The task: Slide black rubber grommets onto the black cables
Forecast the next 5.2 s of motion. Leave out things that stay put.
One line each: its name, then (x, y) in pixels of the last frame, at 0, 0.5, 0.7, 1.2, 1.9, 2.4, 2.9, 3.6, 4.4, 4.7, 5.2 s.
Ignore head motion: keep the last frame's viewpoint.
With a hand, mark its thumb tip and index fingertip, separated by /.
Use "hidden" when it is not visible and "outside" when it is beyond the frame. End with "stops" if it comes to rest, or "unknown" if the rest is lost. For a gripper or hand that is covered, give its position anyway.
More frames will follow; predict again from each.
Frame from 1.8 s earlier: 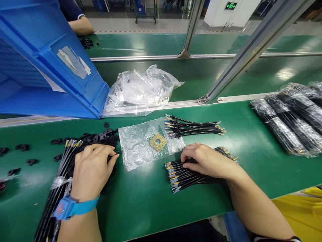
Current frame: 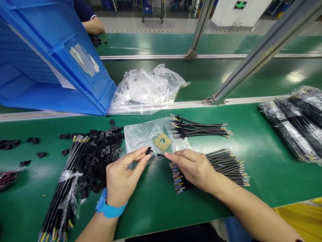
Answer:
black rubber grommet: (149, 151) (155, 155) (157, 156) (163, 168) (168, 171) (169, 170) (185, 132) hidden hidden hidden hidden
black cable: (162, 155) (161, 157) (166, 158) (169, 167) (171, 170) (174, 170) (201, 132) hidden hidden hidden hidden
black rubber grommet: hidden hidden hidden hidden hidden hidden hidden hidden (123, 144) (134, 145) (150, 154)
black cable: hidden hidden hidden hidden hidden hidden hidden hidden (171, 147) (171, 146) (165, 155)
left hand: (148, 155)/(147, 147) (151, 158)/(154, 151) (156, 159)/(155, 152) (163, 169)/(164, 166) (168, 172)/(169, 169) (154, 175)/(146, 144) (95, 144)/(89, 134) (118, 149)/(119, 147) (125, 147)/(121, 140) (135, 150)/(132, 140) (150, 155)/(152, 148)
right hand: (177, 160)/(164, 153) (177, 164)/(164, 155) (179, 165)/(168, 159) (174, 167)/(171, 166) (172, 171)/(169, 171) (173, 170)/(171, 169) (193, 130)/(187, 127) (187, 163)/(185, 162) (181, 148)/(176, 150) (183, 149)/(174, 146) (181, 159)/(169, 154)

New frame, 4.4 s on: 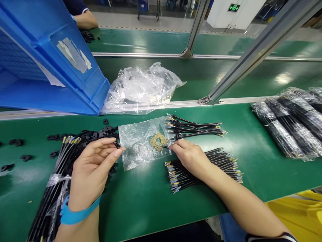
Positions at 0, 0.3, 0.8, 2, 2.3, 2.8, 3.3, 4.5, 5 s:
black rubber grommet: (117, 145) (129, 146) (145, 154) (157, 175) (161, 178) (166, 162) (178, 134) (180, 135) (179, 142)
black cable: (168, 147) (167, 145) (161, 156) (164, 174) (165, 177) (171, 162) (198, 132) (197, 134) (197, 136)
left hand: (119, 148)/(115, 140) (130, 151)/(127, 140) (145, 156)/(147, 148) (162, 178)/(163, 170) (166, 182)/(167, 173) (131, 170)/(128, 140) (106, 145)/(106, 143) (135, 151)/(135, 145) (134, 155)/(142, 151)
right hand: (177, 148)/(172, 150) (179, 149)/(170, 145) (177, 159)/(165, 155) (167, 175)/(164, 175) (165, 178)/(163, 180) (173, 162)/(170, 160) (190, 133)/(182, 130) (186, 132)/(180, 129) (181, 162)/(180, 162)

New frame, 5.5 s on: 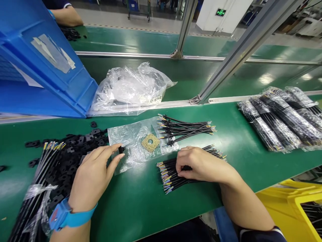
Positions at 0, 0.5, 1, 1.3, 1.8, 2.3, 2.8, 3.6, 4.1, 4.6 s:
black rubber grommet: (121, 149) (121, 148) (121, 148) (122, 149) (124, 149) (131, 152) (136, 156) (141, 159) (147, 171) (151, 175)
black cable: hidden hidden (166, 151) (158, 147) (157, 146) (154, 148) (148, 158) (150, 161) (154, 170) (156, 174)
left hand: (123, 156)/(120, 145) (122, 155)/(121, 144) (122, 155)/(121, 144) (123, 155)/(123, 143) (125, 156)/(124, 144) (131, 155)/(133, 146) (134, 159)/(139, 150) (144, 162)/(144, 153) (152, 176)/(152, 166) (154, 179)/(156, 171)
right hand: (180, 172)/(181, 174) (175, 172)/(171, 171) (171, 152)/(164, 152) (164, 148)/(158, 151) (166, 150)/(161, 149) (167, 152)/(155, 147) (166, 162)/(150, 155) (166, 167)/(155, 160) (163, 168)/(158, 167) (157, 175)/(155, 175)

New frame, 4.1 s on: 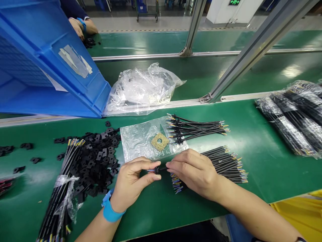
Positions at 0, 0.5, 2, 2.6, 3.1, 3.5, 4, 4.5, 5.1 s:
black rubber grommet: (157, 169) (161, 173) (180, 133) (180, 140) hidden hidden hidden hidden hidden
black cable: (164, 169) (166, 172) (200, 132) (197, 138) hidden hidden hidden hidden hidden
left hand: (162, 174)/(162, 164) (164, 178)/(166, 169) (115, 143)/(115, 143) (136, 156)/(140, 151) (135, 154)/(140, 150) (133, 154)/(133, 144) (134, 153)/(133, 141) (136, 154)/(136, 143) (137, 155)/(137, 144)
right hand: (173, 167)/(168, 166) (167, 173)/(165, 173) (187, 131)/(183, 128) (185, 143)/(184, 142) (192, 132)/(190, 133) (185, 163)/(183, 163) (185, 170)/(183, 167) (183, 159)/(182, 161) (176, 145)/(171, 146)

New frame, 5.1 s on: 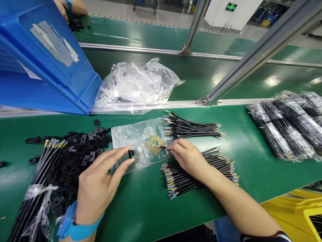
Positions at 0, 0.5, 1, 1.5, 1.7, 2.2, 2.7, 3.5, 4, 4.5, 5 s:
black rubber grommet: (131, 153) (134, 155) (141, 160) (142, 160) (143, 162) (155, 178) (162, 185) (183, 133) (178, 137) hidden hidden
black cable: (165, 147) (164, 146) (157, 161) (155, 163) (156, 166) (161, 177) (164, 185) (202, 134) (197, 137) hidden hidden
left hand: (130, 161)/(131, 148) (135, 159)/(135, 149) (138, 161)/(143, 152) (141, 164)/(143, 154) (147, 166)/(147, 156) (161, 184)/(160, 172) (165, 191)/(168, 176) (79, 158)/(73, 159) (86, 159)/(84, 154) (116, 157)/(113, 147) (125, 161)/(120, 149)
right hand: (173, 149)/(167, 149) (175, 150)/(166, 147) (174, 164)/(161, 157) (175, 167)/(159, 159) (176, 169)/(159, 162) (167, 177)/(164, 175) (166, 186)/(164, 188) (193, 134)/(185, 129) (186, 137)/(181, 133) (179, 162)/(178, 163) (170, 151)/(165, 152)

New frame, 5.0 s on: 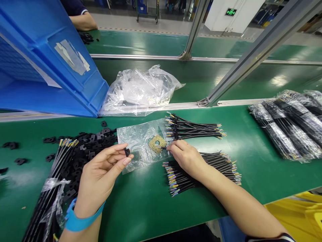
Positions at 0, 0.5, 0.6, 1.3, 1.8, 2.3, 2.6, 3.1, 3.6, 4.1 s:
black rubber grommet: (127, 152) (132, 153) (135, 153) (144, 160) (150, 165) (156, 176) (156, 180) (160, 180) (165, 170) (185, 134)
black cable: (165, 148) (165, 146) (164, 150) (157, 163) (158, 166) (162, 176) (161, 180) (163, 180) (170, 170) (209, 133)
left hand: (130, 157)/(125, 146) (133, 157)/(131, 146) (137, 156)/(135, 147) (147, 162)/(148, 154) (154, 168)/(152, 159) (162, 182)/(162, 169) (163, 186)/(164, 173) (166, 190)/(168, 173) (77, 149)/(78, 148) (108, 149)/(107, 149)
right hand: (172, 150)/(167, 151) (177, 150)/(166, 146) (177, 153)/(164, 148) (177, 167)/(163, 162) (175, 170)/(163, 165) (165, 176)/(162, 174) (163, 181)/(162, 183) (164, 181)/(165, 183) (173, 171)/(169, 172) (197, 135)/(188, 132)

